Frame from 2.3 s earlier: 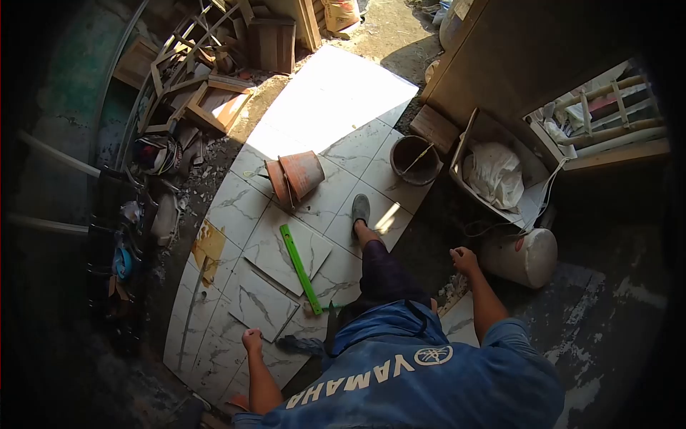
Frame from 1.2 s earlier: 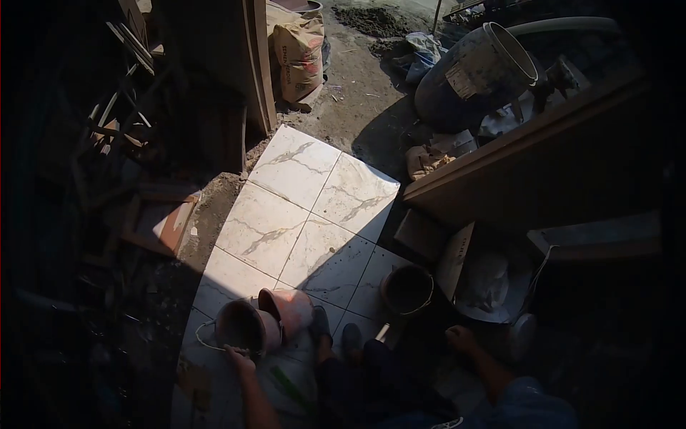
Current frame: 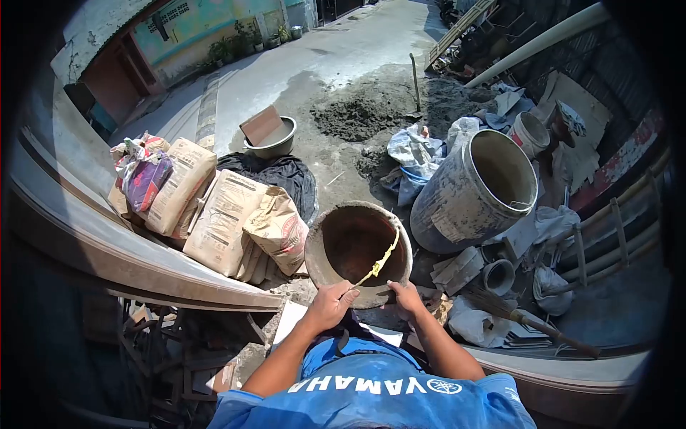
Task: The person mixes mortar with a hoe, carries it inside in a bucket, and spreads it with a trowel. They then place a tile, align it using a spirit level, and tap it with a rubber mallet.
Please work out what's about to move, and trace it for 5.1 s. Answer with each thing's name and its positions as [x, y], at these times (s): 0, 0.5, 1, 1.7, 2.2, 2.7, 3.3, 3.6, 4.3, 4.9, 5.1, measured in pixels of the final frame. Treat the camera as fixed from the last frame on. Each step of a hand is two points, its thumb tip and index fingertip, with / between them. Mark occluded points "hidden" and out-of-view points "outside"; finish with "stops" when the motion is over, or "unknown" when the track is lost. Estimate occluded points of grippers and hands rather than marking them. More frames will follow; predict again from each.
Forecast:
orange bucket with yellow handle: [359, 253] [352, 140] [309, 93] [271, 119] [270, 110] [318, 89] [349, 75] [351, 65] [298, 100] [272, 120] [272, 113]
left hand: [359, 291]/[347, 296] [336, 148]/[337, 133] [285, 174]/[279, 179] [284, 139]/[282, 145] [279, 135]/[277, 141] [297, 126]/[295, 132] [305, 122]/[302, 128] [307, 119]/[304, 125] [298, 117]/[294, 121] [290, 133]/[287, 138] [293, 131]/[290, 137]
right hand: [388, 281]/[387, 278] [376, 165]/[375, 168] [323, 88]/[323, 85] [281, 125]/[275, 123] [282, 114]/[281, 112] [331, 92]/[328, 88] [360, 77]/[357, 73] [361, 67]/[359, 63] [311, 104]/[308, 100] [283, 121]/[276, 120] [286, 111]/[279, 108]

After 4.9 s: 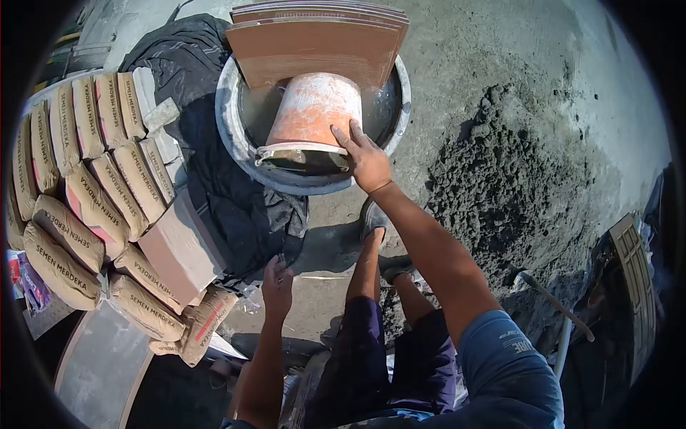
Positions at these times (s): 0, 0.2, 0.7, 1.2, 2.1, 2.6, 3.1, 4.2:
orange bucket with yellow handle: [314, 121] [326, 119] [522, 211] [529, 195] [438, 129] stops
hoe with wooden handle: [554, 304] [554, 304] [554, 304] [554, 304] [566, 310] [536, 323] [499, 318] [497, 257]
left hand: [289, 272]/[277, 257] [299, 278]/[285, 263] [354, 289]/[340, 272] [406, 300]/[394, 282] [389, 312]/[371, 288] [463, 317]/[461, 302] [472, 353]/[475, 339] [435, 308]/[432, 296]
right hand: [352, 149]/[334, 126] [395, 147]/[390, 111] [532, 248]/[538, 239] [531, 230]/[548, 219] [568, 311]/[575, 304] [534, 345]/[529, 348] [498, 321]/[497, 319] [540, 229]/[538, 231]

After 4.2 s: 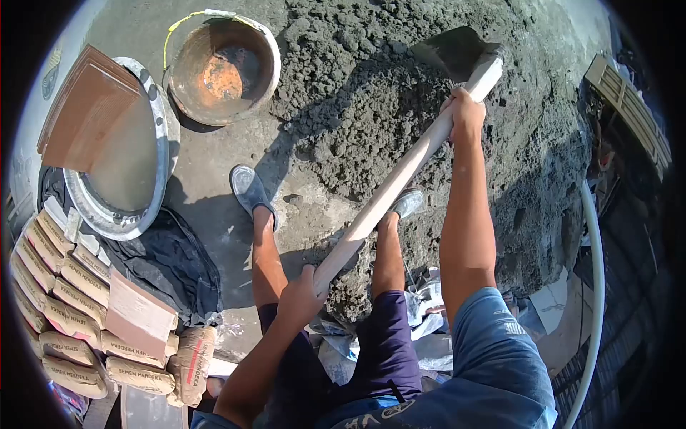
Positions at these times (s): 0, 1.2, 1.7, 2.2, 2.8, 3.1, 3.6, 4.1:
hoe with wooden handle: [407, 172] [424, 155] [349, 226] [354, 238] [421, 180] [361, 229] [374, 224] [364, 286]
left hand: [325, 292]/[311, 277] [326, 288]/[315, 270] [263, 367]/[251, 359] [315, 393]/[297, 378] [377, 316]/[367, 299] [334, 371]/[321, 352] [366, 372]/[344, 354] [253, 388]/[248, 375]
right hand: [453, 92]/[452, 97] [471, 72]/[472, 76] [368, 178]/[379, 176] [367, 171]/[367, 175] [448, 71]/[448, 78] [373, 153]/[375, 155] [380, 133]/[380, 139] [375, 257]/[381, 252]

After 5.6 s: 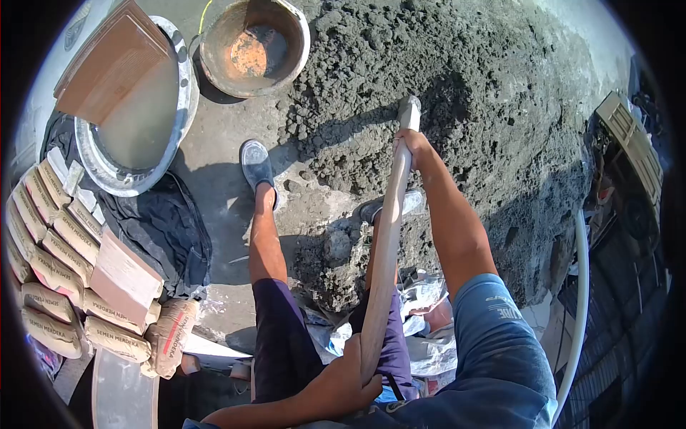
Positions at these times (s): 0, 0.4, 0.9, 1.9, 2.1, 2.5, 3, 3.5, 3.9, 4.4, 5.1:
orange bucket with yellow handle: [254, 47] [254, 47] [254, 47] [254, 47] [254, 47] [254, 47] [254, 47] [254, 47] [247, 46] [312, 287] [343, 382]
hoe with wooden handle: [390, 225] [393, 259] [237, 178] [390, 220] [358, 250] [249, 226] [426, 190] [426, 199] [437, 195] [437, 195] hidden
left hand: [383, 378]/[352, 339] outside [164, 297]/[157, 288] [373, 391]/[340, 358] outside/[230, 418] [152, 355]/[146, 345] [317, 341]/[290, 281] outside [265, 65]/[246, 62] outside/[334, 417] [348, 426]/[352, 417]
right hand: [395, 135]/[396, 141] [431, 113]/[433, 119] [223, 123]/[255, 111] [410, 117]/[409, 123] [428, 110]/[427, 115] [329, 119]/[354, 121] [433, 206]/[431, 210] [393, 340]/[399, 336] [337, 349]/[340, 345] [271, 386]/[268, 381] [147, 387]/[143, 383]

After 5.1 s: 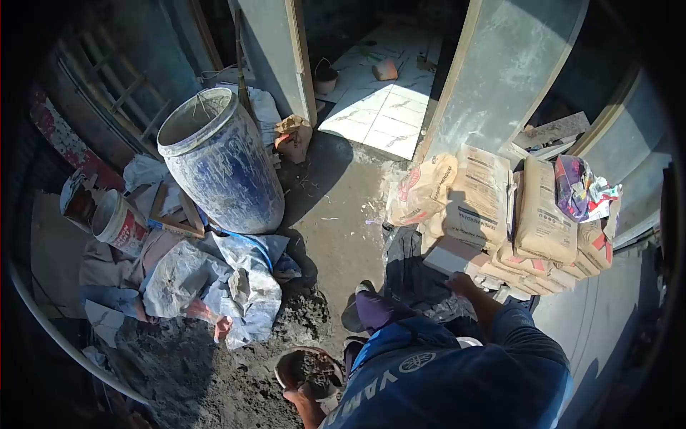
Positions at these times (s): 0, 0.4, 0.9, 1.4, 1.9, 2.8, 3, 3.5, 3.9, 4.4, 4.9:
orange bucket with yellow handle: [309, 375] [305, 288] [357, 117] [399, 60] [409, 45] [401, 20] [400, 21] [389, 18] [362, 5] [316, 4] [304, 17]
left hand: [300, 380]/[297, 377] [285, 272]/[287, 272] [335, 88]/[340, 94] [307, 111]/[304, 110] [317, 45]/[313, 44] [321, 35]/[316, 39] [324, 22]/[320, 25] [342, 13]/[338, 16] [332, 13]/[330, 16] [324, 6]/[325, 9] outside
right hand: [445, 288]/[449, 284] [394, 242]/[399, 244] [349, 111]/[354, 116] [401, 40]/[402, 44] [419, 25]/[420, 29] [413, 7]/[412, 7] [411, 8]/[410, 7] [394, 6]/[394, 6] outside outside [310, 6]/[309, 4]

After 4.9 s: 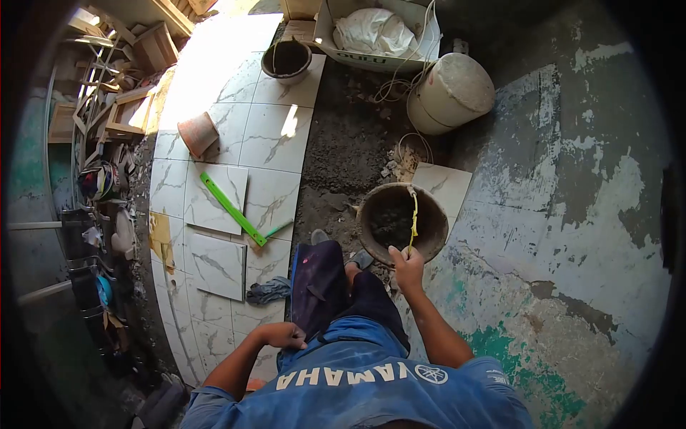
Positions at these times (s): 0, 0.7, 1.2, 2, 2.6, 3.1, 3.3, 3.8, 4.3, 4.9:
orange bucket with yellow handle: [402, 224] [313, 231] [314, 233] [314, 233] [315, 232] [318, 228] stops
trowel with wooden handle: [343, 204] [343, 204] [343, 204] [343, 204] [354, 193] [320, 231] [326, 220] [336, 217] [335, 242] [334, 234]
left hand: [306, 347]/[293, 345] [300, 229]/[287, 220] [289, 255]/[276, 245] [285, 261]/[272, 259] [297, 242]/[294, 231] [304, 231]/[305, 217] [304, 230]/[304, 217] [312, 232]/[312, 216] stops
right hand: [393, 248]/[404, 261] [319, 253]/[324, 249] [317, 132]/[318, 128] [355, 158]/[359, 155] [371, 206]/[371, 198] [329, 231]/[331, 229] [335, 221]/[337, 220] [350, 222]/[353, 221] [341, 248]/[345, 247] [339, 237]/[349, 234]

